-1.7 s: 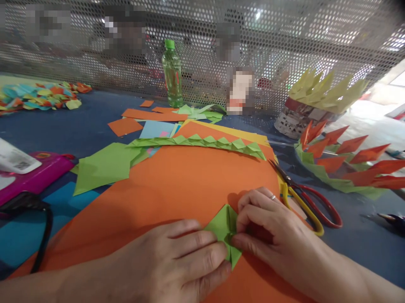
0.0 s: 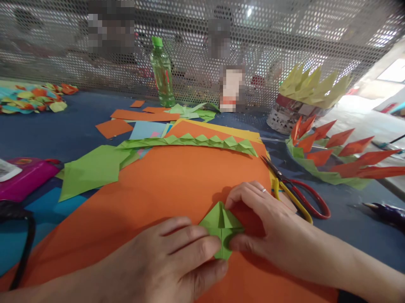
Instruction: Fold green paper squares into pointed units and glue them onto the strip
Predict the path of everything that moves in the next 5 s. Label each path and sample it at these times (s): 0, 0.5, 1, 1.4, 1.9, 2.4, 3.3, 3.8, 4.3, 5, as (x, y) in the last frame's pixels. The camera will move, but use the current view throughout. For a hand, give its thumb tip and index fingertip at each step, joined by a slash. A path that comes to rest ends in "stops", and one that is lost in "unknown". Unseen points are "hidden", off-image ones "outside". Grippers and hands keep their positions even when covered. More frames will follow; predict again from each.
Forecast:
small folded green paper square: (221, 230) (221, 232) (219, 235) (219, 238) (218, 236) (217, 236) (219, 233) stops
left hand: (217, 270)/(227, 266) (220, 269)/(223, 269) (212, 281)/(221, 264) (209, 286)/(217, 271) (207, 278)/(210, 277) (201, 283)/(212, 271) (201, 297)/(225, 265) (205, 276)/(220, 261) (200, 278)/(220, 265) outside/(218, 270)
right hand: (235, 235)/(233, 216) (242, 223)/(224, 207) (235, 240)/(217, 230) (234, 241)/(226, 253) (245, 250)/(234, 269) (243, 250)/(228, 265) (247, 253)/(230, 267) (239, 258)/(241, 271) (249, 252)/(243, 266) (232, 264)/(225, 268)

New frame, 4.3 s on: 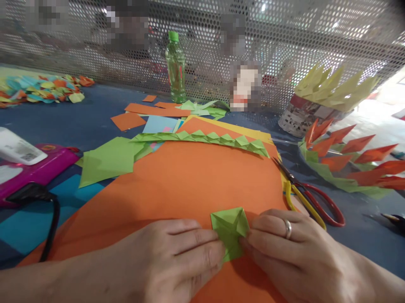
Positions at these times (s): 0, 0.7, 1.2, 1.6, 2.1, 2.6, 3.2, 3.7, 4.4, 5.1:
left hand: (218, 271)/(232, 261) (211, 297)/(228, 266) (213, 284)/(224, 265) (211, 276)/(228, 250) outside/(228, 259) outside/(226, 266) (221, 302)/(227, 268) (213, 300)/(239, 259) (216, 282)/(234, 258) (217, 283)/(235, 257)
right hand: (262, 252)/(253, 265) (244, 262)/(235, 265) (262, 237)/(236, 241) (246, 235)/(245, 246) (247, 246)/(237, 257) (248, 252)/(240, 263) (249, 256)/(239, 266) (251, 255)/(253, 274) (256, 256)/(244, 259) (256, 259)/(252, 272)

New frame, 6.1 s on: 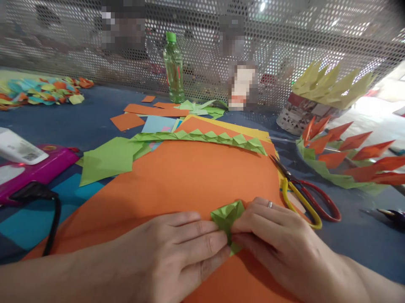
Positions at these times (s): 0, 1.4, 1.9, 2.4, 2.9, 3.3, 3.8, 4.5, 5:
left hand: (212, 288)/(236, 250) (208, 284)/(235, 255) outside/(232, 257) (209, 283)/(237, 253) (219, 279)/(237, 257) (223, 280)/(234, 256) (225, 281)/(234, 257) outside/(226, 246) outside/(227, 236)
right hand: (239, 236)/(237, 245) (253, 247)/(247, 260) (260, 247)/(252, 263) (250, 253)/(260, 268) (268, 251)/(255, 260) (258, 255)/(261, 266) (261, 249)/(263, 263) (255, 227)/(239, 229) (241, 245)/(232, 242)

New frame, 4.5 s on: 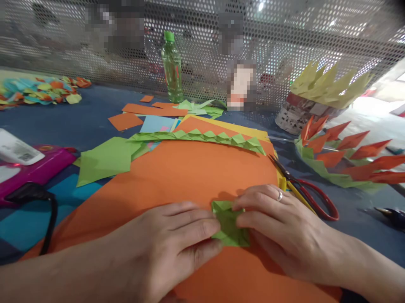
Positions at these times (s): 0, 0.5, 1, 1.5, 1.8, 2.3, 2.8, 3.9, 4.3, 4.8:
left hand: outside/(224, 245) outside/(225, 236) outside/(225, 248) outside/(226, 243) outside/(222, 242) outside/(223, 244) (200, 302)/(222, 242) (206, 294)/(230, 240) (203, 299)/(227, 241) (208, 296)/(230, 240)
right hand: (253, 226)/(238, 229) (239, 244)/(231, 242) (243, 234)/(234, 242) (241, 238)/(232, 245) (244, 236)/(230, 240) (251, 248)/(240, 254) (254, 249)/(243, 258) (257, 244)/(248, 252) (257, 241)/(259, 262) (255, 238)/(241, 241)

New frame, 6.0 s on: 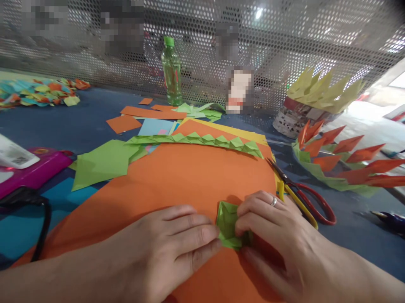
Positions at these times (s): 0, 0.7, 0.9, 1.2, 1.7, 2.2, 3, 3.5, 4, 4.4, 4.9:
left hand: outside/(226, 246) outside/(226, 247) outside/(224, 249) outside/(225, 245) outside/(227, 246) outside/(227, 250) outside/(228, 251) outside/(229, 251) outside/(225, 249) outside/(226, 248) (196, 302)/(223, 248)
right hand: (251, 243)/(240, 243) (246, 241)/(243, 251) (249, 245)/(243, 251) (244, 247)/(237, 246) (242, 242)/(235, 242) (248, 249)/(245, 257) (254, 250)/(245, 263) (253, 244)/(247, 266) (255, 250)/(257, 267) (263, 249)/(255, 258) (269, 216)/(250, 211)

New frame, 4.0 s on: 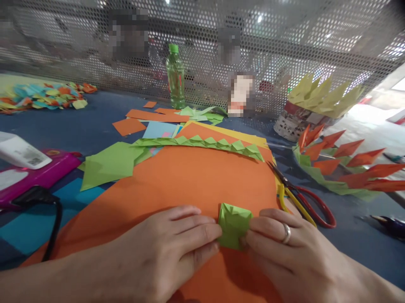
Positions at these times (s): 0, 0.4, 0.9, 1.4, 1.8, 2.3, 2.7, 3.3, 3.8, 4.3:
small folded green paper square: (234, 227) (235, 227) (237, 228) (233, 223) (224, 221) (224, 222) (222, 222) (223, 219) (222, 230) (220, 237)
left hand: outside/(227, 249) outside/(228, 248) (198, 299)/(224, 248) (206, 291)/(221, 238) (207, 272)/(219, 232) (203, 243)/(220, 227) (205, 240)/(222, 227) (206, 230)/(221, 225) (210, 217)/(216, 226) (210, 219)/(215, 225)
right hand: (256, 250)/(258, 268) (263, 250)/(255, 259) (269, 218)/(251, 213) (261, 227)/(243, 211) (245, 223)/(232, 205) (244, 226)/(237, 230) (232, 239)/(229, 228) (225, 256)/(229, 230) (233, 222)/(229, 224) (233, 225)/(227, 227)

